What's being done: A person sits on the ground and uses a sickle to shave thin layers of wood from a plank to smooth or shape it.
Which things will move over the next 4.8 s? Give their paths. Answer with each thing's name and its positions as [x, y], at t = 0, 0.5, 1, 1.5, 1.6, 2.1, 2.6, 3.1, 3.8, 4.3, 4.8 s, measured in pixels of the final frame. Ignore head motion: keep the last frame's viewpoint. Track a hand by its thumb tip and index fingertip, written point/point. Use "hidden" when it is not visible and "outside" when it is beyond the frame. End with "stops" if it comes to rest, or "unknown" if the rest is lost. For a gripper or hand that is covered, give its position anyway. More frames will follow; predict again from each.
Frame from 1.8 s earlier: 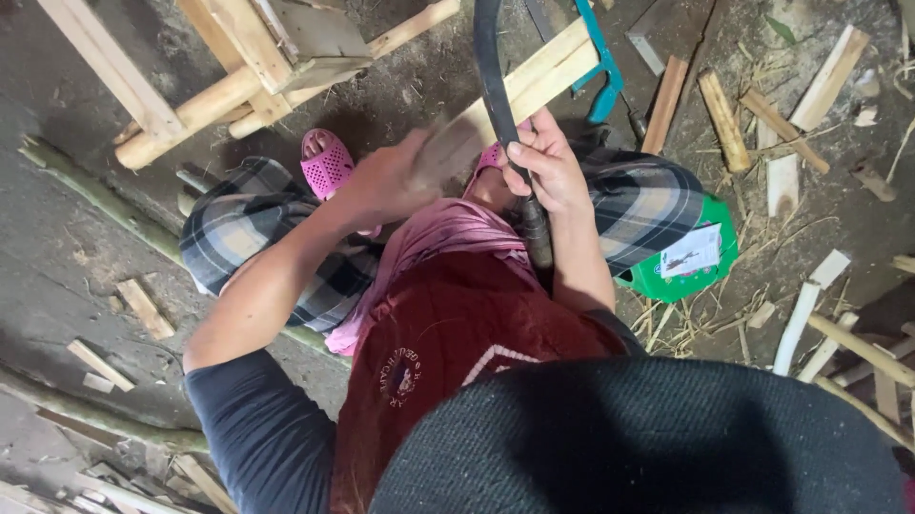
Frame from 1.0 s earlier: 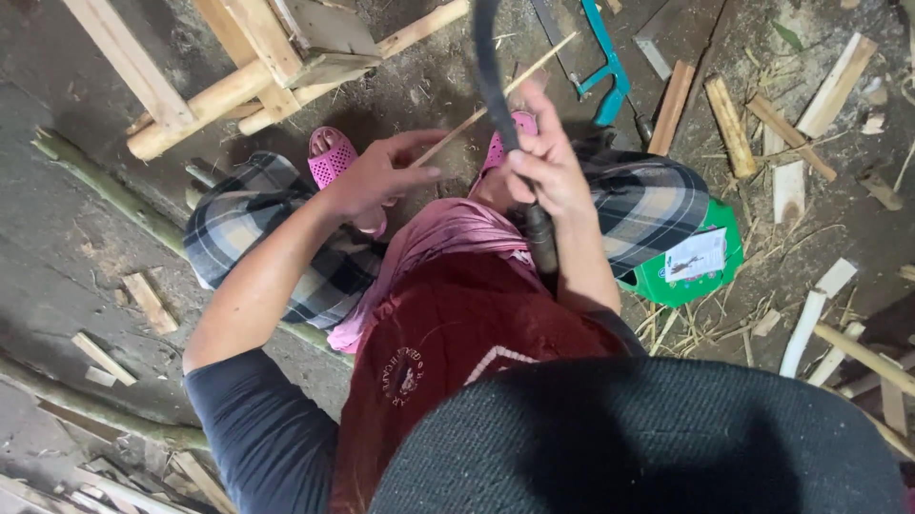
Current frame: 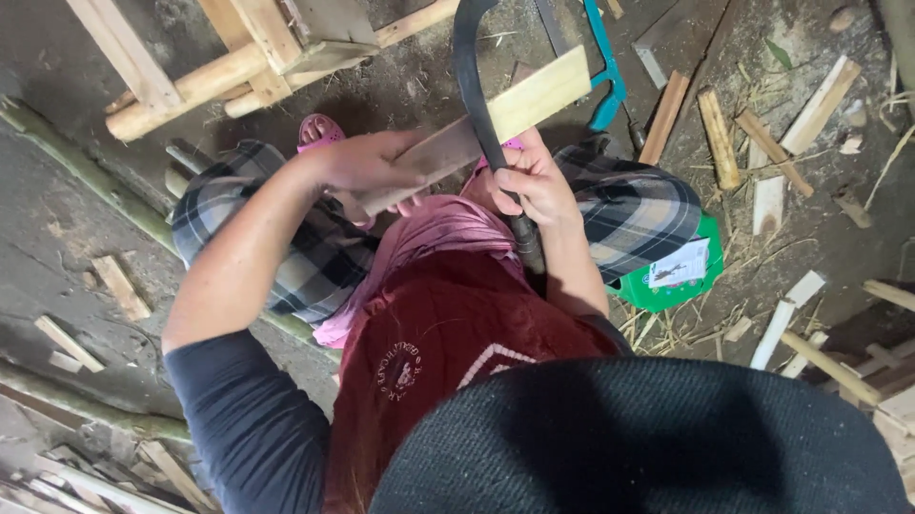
thin pale wooden plank: [475, 131] [464, 135] [444, 146] [428, 147] [430, 142] [424, 145] [424, 132] [414, 139] stops
dark curved sickle: [486, 137] [494, 134] [510, 136] [516, 134] [504, 133] [527, 130] [499, 132] [514, 128] stops
left hand: [425, 176]/[443, 147] [414, 168]/[450, 113] [394, 183]/[438, 142] [377, 179]/[413, 140] [372, 178]/[417, 136] [373, 176]/[408, 136] [364, 170]/[402, 126] [370, 172]/[399, 133] [362, 168]/[400, 125] stops
right hand: [498, 177]/[508, 108] [508, 175]/[511, 114] [516, 172]/[506, 133] [522, 162]/[523, 109] [513, 170]/[524, 145] [529, 149]/[531, 101] [501, 160]/[540, 81] [513, 143]/[527, 85] [510, 153]/[533, 84] [516, 142]/[532, 84] [511, 143]/[529, 85]

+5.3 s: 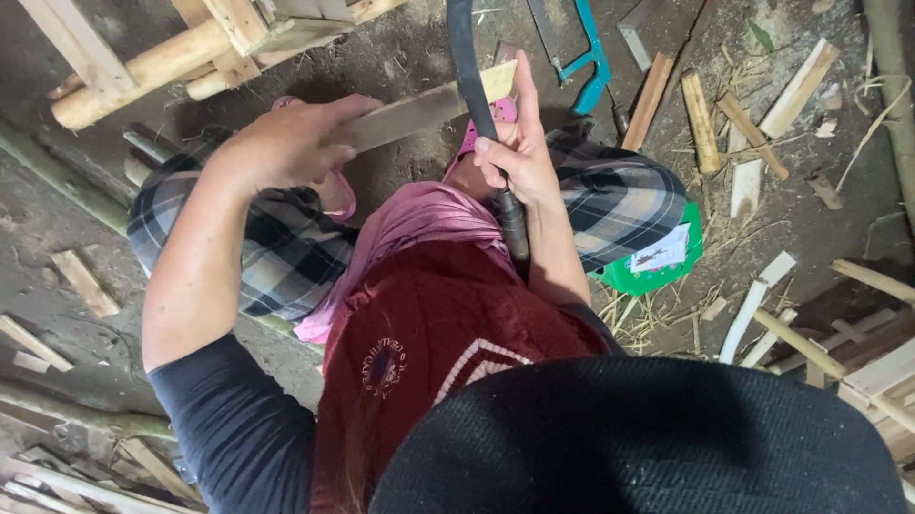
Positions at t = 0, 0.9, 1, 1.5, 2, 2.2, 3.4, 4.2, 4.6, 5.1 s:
thin pale wooden plank: [400, 119] [392, 129] [396, 130] [411, 95] [430, 106] [424, 109] [471, 93] [439, 109] [416, 104] [407, 106]
dark curved sickle: [482, 119] [502, 116] [510, 117] [481, 114] [488, 117] [528, 103] [489, 121] [498, 117] [506, 113] [450, 123]
left hand: [342, 154]/[375, 105] [339, 160]/[375, 119] [338, 170]/[372, 120] [360, 160]/[371, 123] [384, 172]/[399, 138] [375, 175]/[391, 138] [436, 132]/[455, 90] [402, 145]/[429, 98] [373, 136]/[408, 92] [361, 140]/[385, 122]
right hand: [477, 147]/[524, 55] [496, 133]/[511, 68] [503, 127]/[515, 67] [487, 148]/[477, 84] [487, 145]/[484, 106] [524, 112]/[523, 62] [490, 155]/[518, 72] [490, 141]/[546, 53] [500, 127]/[564, 55] [452, 157]/[514, 66]

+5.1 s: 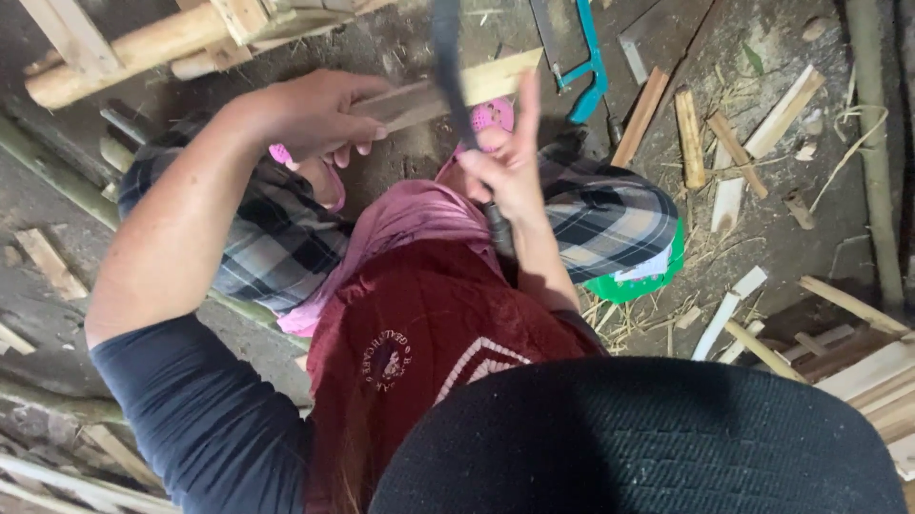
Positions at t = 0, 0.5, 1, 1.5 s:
thin pale wooden plank: [422, 101] [401, 99] [392, 101] [383, 111]
dark curved sickle: [462, 123] [472, 117] [502, 111] [512, 110]
left hand: [372, 132]/[397, 115] [350, 132]/[389, 106] [340, 137]/[379, 110] [347, 137]/[378, 115]
right hand: [460, 158]/[531, 73] [473, 142]/[552, 65] [500, 126]/[566, 63] [509, 124]/[571, 59]

